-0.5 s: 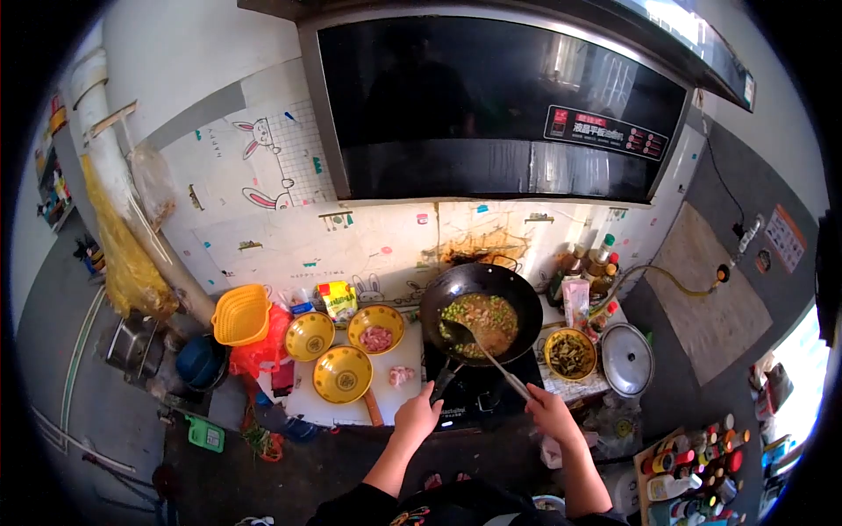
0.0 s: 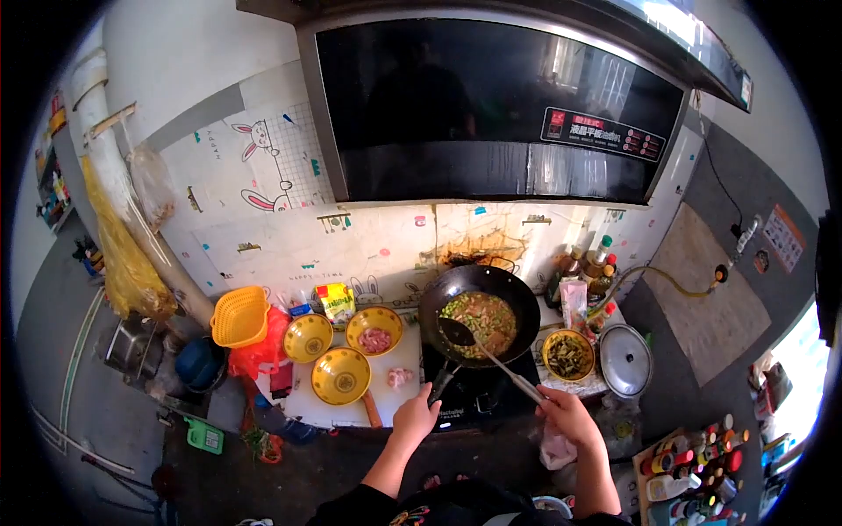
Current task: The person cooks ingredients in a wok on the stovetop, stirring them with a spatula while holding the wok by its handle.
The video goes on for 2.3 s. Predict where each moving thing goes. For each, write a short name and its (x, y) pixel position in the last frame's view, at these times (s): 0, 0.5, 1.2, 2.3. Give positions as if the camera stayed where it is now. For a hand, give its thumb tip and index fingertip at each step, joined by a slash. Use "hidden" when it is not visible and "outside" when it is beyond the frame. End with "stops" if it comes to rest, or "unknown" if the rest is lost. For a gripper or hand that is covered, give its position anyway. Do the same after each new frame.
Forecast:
metal spatula: (495, 360) (507, 358) (510, 361) (537, 329)
right hand: (542, 402)/(540, 385) (550, 401)/(547, 382) (551, 394)/(544, 375) (561, 369)/(557, 351)

